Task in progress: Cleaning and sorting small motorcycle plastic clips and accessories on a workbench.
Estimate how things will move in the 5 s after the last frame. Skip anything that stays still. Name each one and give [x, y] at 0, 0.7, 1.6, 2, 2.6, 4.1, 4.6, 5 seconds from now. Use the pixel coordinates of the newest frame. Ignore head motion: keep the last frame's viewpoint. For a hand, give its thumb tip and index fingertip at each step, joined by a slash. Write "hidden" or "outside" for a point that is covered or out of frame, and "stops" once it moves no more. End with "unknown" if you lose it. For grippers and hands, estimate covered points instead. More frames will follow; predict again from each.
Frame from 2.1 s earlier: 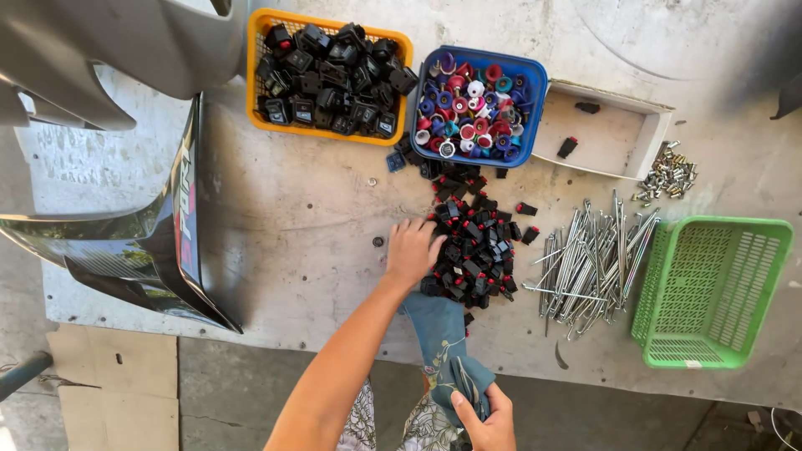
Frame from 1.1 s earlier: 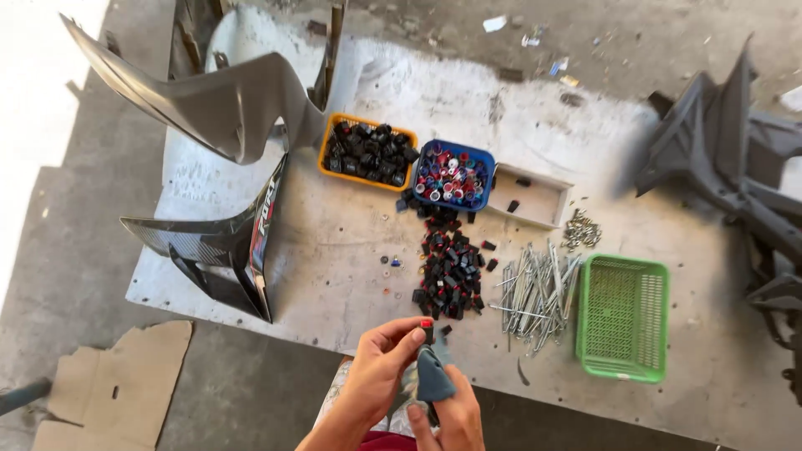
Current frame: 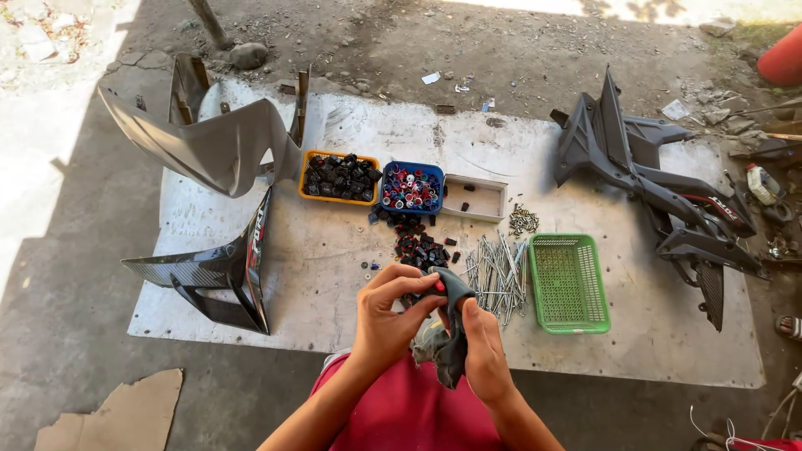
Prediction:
blue-grey patterned cloth: [450, 326] [447, 325] [445, 320] [449, 320] [454, 319] [447, 286] [440, 279] [413, 291]
small black switch with red button: [437, 288] [428, 282] [429, 270] [440, 273] [454, 273] [427, 269] [425, 257] [386, 213]
left hand: [441, 301]/[439, 281] [435, 293]/[431, 271] [433, 281]/[430, 255] [444, 285]/[444, 265] [453, 286]/[454, 260] [421, 272]/[437, 253] [431, 278]/[426, 262] [386, 230]/[383, 227]
right hand: [472, 300]/[440, 322] [475, 300]/[430, 310] [474, 292]/[432, 309] [475, 291]/[432, 298] [478, 287]/[443, 300] [443, 302]/[433, 298] [437, 290]/[428, 300] [415, 290]/[410, 295]

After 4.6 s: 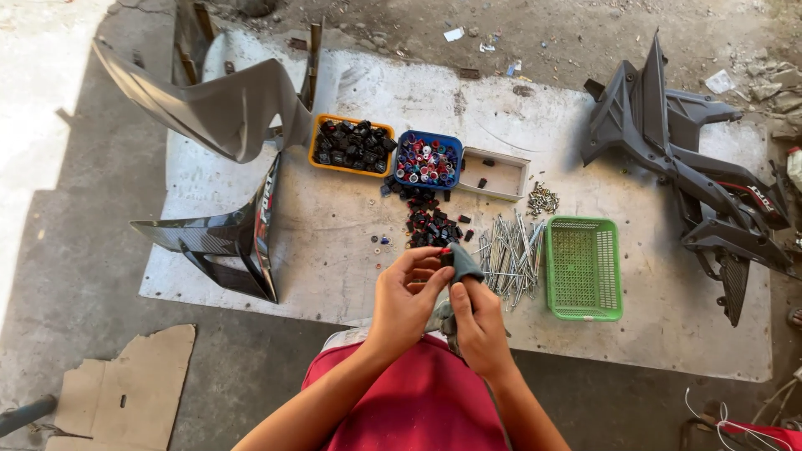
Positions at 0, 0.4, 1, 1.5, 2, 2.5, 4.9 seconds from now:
blue-grey patterned cloth: [460, 276] [428, 277] [440, 295] [430, 305] [432, 315] [445, 308] [474, 267]
small black switch with red button: [446, 257] [402, 198] [465, 173] [491, 171] stops
small black switch with red button: hidden [320, 126] [320, 126] [320, 126] [323, 123] [478, 167] [584, 128]
left hand: [450, 275]/[445, 255] [402, 208]/[399, 203] [467, 180]/[466, 178] [372, 151]/[374, 149] [326, 122]/[318, 127] [475, 186]/[463, 176] [467, 257]/[472, 238]
right hand: [455, 288]/[445, 296] [431, 276]/[424, 281] [441, 307]/[440, 309] [440, 323]/[441, 318] [441, 339]/[442, 332] [445, 319]/[443, 319] [481, 276]/[480, 251]

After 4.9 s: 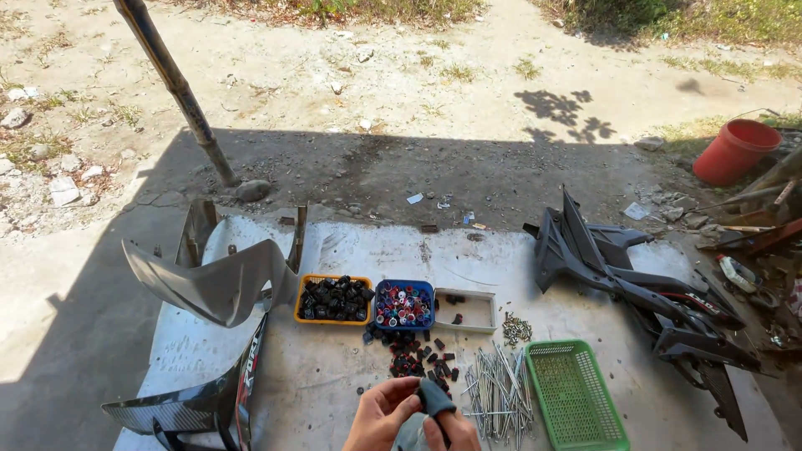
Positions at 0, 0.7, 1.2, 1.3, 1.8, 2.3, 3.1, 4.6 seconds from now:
small black switch with red button: [415, 393] [408, 385] [410, 395] [406, 388] [405, 383] [409, 368] [415, 373] [422, 384]
left hand: [417, 402]/[421, 383] [413, 393]/[417, 376] [416, 400]/[422, 384] [412, 394]/[418, 373] [411, 394]/[415, 372] [404, 386]/[403, 356] [417, 399]/[412, 354] [410, 400]/[403, 355]
right hand: [432, 419]/[430, 394] [420, 418]/[414, 403] [422, 414]/[416, 400] [421, 422]/[414, 407] [419, 417]/[412, 391] [416, 418]/[411, 406] [424, 411]/[417, 405] [423, 427]/[416, 399]

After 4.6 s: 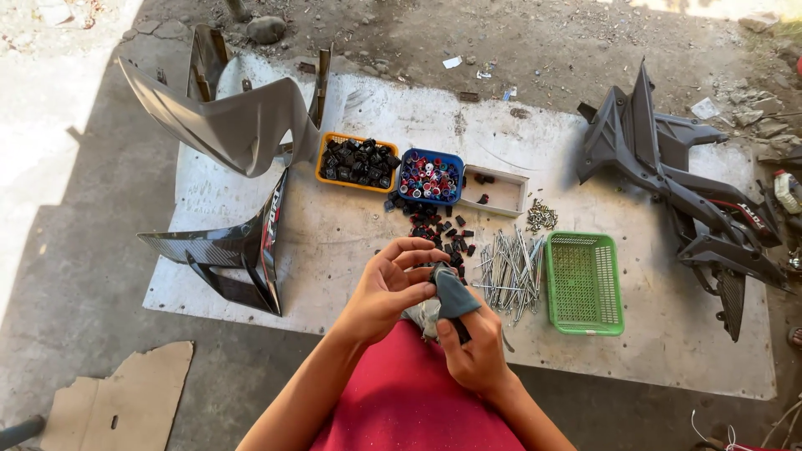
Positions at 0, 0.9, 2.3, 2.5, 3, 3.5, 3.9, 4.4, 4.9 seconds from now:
blue-grey patterned cloth: [449, 301] [461, 293] [448, 276] [449, 293] [439, 290] [437, 281] [431, 315] [467, 296] [450, 284]
small black switch with red button: [435, 272] [484, 275] [466, 138] [475, 128] [487, 165] stops
square black plastic switch: hidden hidden hidden hidden [379, 218] [406, 242] [424, 272] [440, 281] [426, 275]
left hand: [432, 292]/[430, 246] [435, 295]/[443, 263] [450, 206]/[449, 204] [460, 186]/[456, 182] [392, 210]/[380, 216] [412, 245]/[397, 236] [431, 278]/[429, 264] [447, 286]/[447, 276] [427, 280]/[435, 268]
right hand: [442, 320]/[437, 292] [454, 312]/[446, 291] [456, 276]/[453, 286] [460, 288]/[455, 296] [455, 290]/[448, 295] [440, 290]/[438, 292] [426, 323]/[426, 311] [459, 314]/[458, 298] [449, 302]/[431, 305]

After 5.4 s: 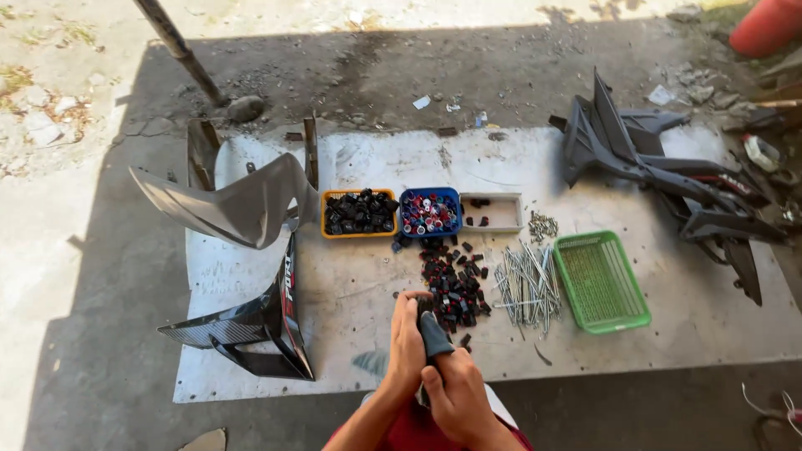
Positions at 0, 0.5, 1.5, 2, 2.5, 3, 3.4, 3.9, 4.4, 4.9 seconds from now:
blue-grey patterned cloth: [430, 341] [472, 301] [482, 298] [481, 309] [484, 307] [507, 284] [515, 307] [520, 315] [525, 309] [529, 312]
square black plastic switch: [424, 307] [453, 305] [460, 289] [466, 284] [472, 281] [478, 290] [499, 288] [498, 289] [499, 279] [506, 292]
left hand: [415, 307]/[435, 304] [434, 292]/[454, 297] [448, 282]/[467, 284] [449, 279]/[464, 287] [456, 279]/[471, 289] [466, 274]/[486, 279] [495, 283]/[485, 235] [505, 299]/[492, 248] [506, 298]/[497, 264] [508, 300]/[519, 273]
right hand: [429, 368]/[428, 366] [459, 329]/[458, 319] [482, 320]/[483, 314] [480, 328]/[482, 322] [483, 326]/[483, 321] [510, 306]/[505, 315] [523, 317]/[503, 322] [541, 310]/[510, 324] [532, 323]/[513, 327] [533, 327]/[523, 328]

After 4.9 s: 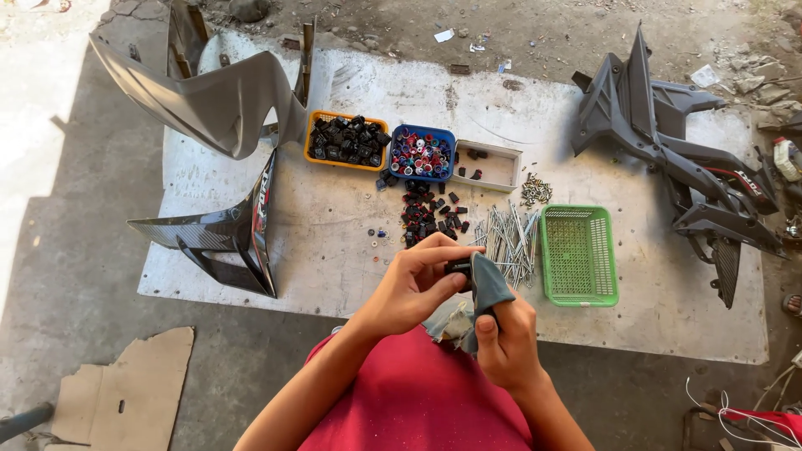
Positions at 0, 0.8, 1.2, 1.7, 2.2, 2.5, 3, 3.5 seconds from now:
blue-grey patterned cloth: [481, 296] [469, 291] [473, 290] [490, 279] [464, 289] [485, 276] [471, 274] [472, 270]
square black plastic switch: [460, 269] [449, 263] [444, 250] [474, 271] [447, 249] [449, 260] stops
left hand: [461, 279]/[480, 251] [459, 279]/[460, 229] [445, 264]/[447, 238] [460, 275]/[472, 249] [447, 262]/[445, 232] [442, 257]/[448, 236] [447, 257]/[458, 234] [440, 253]/[452, 236]
right hand: [478, 314]/[472, 310] [460, 313]/[463, 300] [461, 313]/[461, 295] [470, 307]/[467, 281] [454, 317]/[453, 308] [493, 293]/[480, 311] [453, 293]/[452, 287] [449, 292]/[447, 291]

